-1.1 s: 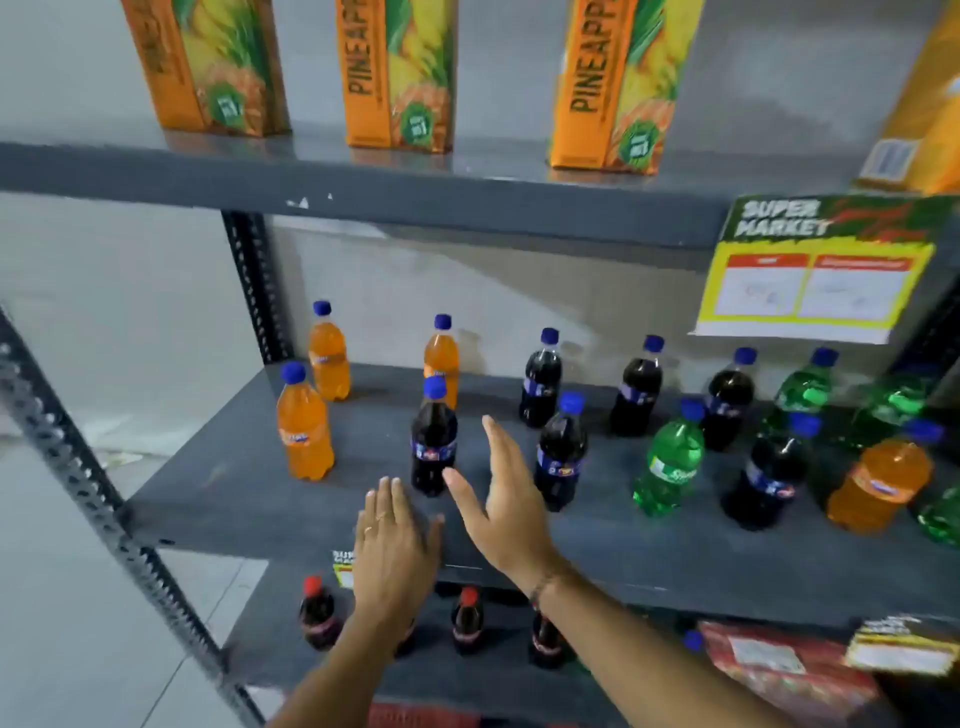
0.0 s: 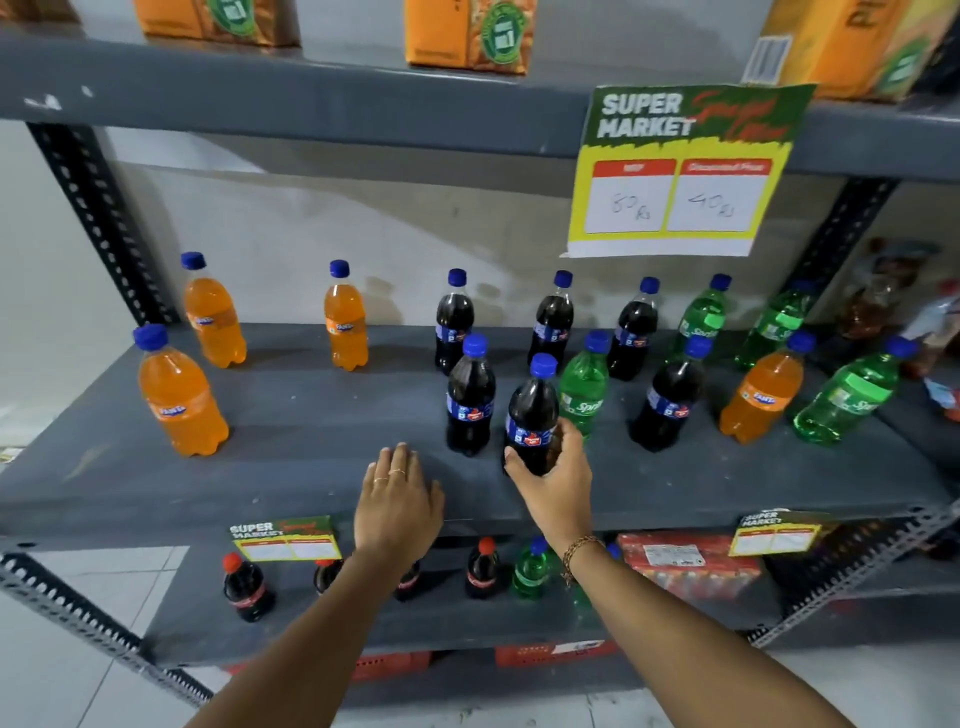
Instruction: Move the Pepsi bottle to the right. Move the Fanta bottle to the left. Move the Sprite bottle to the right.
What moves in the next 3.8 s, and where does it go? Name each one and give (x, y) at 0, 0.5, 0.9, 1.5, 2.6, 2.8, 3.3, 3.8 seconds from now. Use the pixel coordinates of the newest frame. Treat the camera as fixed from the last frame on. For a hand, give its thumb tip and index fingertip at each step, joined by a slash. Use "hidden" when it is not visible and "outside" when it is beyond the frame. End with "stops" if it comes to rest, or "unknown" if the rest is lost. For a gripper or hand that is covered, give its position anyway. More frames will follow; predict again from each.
orange Fanta bottle: (763, 392) (763, 392) (759, 387) (606, 440) (351, 393) stops
green Sprite bottle: (583, 386) (583, 386) (583, 386) (583, 386) (583, 386) (583, 386) (593, 408) (743, 419)
left hand: (434, 475)/(409, 440) (473, 476)/(432, 446) (476, 470)/(429, 438) (385, 483)/(358, 475) (367, 499)/(353, 506) (418, 499)/(406, 504) (465, 496)/(440, 461) (476, 494)/(441, 471)
right hand: (504, 453)/(533, 420) (720, 435)/(784, 443) (725, 420)/(758, 409) (547, 479)/(579, 445) (417, 395)/(439, 362) (584, 379)/(623, 364) (567, 434)/(601, 416) (712, 435)/(751, 431)

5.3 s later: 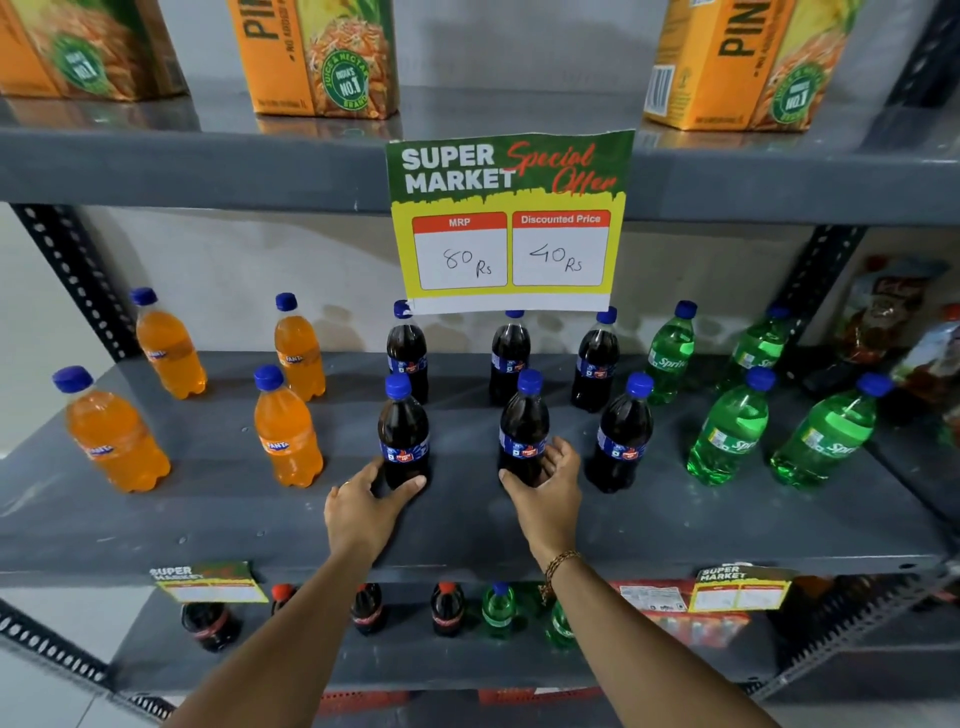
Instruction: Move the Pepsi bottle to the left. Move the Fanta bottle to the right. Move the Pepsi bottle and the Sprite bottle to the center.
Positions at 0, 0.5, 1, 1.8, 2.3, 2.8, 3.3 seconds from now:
left hand: (420, 474)/(391, 458) (425, 476)/(392, 451) (168, 462)/(98, 473) (155, 476)/(84, 467) (503, 505)/(495, 512) (651, 446)/(613, 404) (649, 448)/(578, 402)
right hand: (500, 473)/(546, 439) (493, 473)/(545, 438) (266, 495)/(310, 442) (279, 482)/(326, 447) (607, 502)/(613, 489) (694, 460)/(737, 448) (688, 466)/(740, 458)

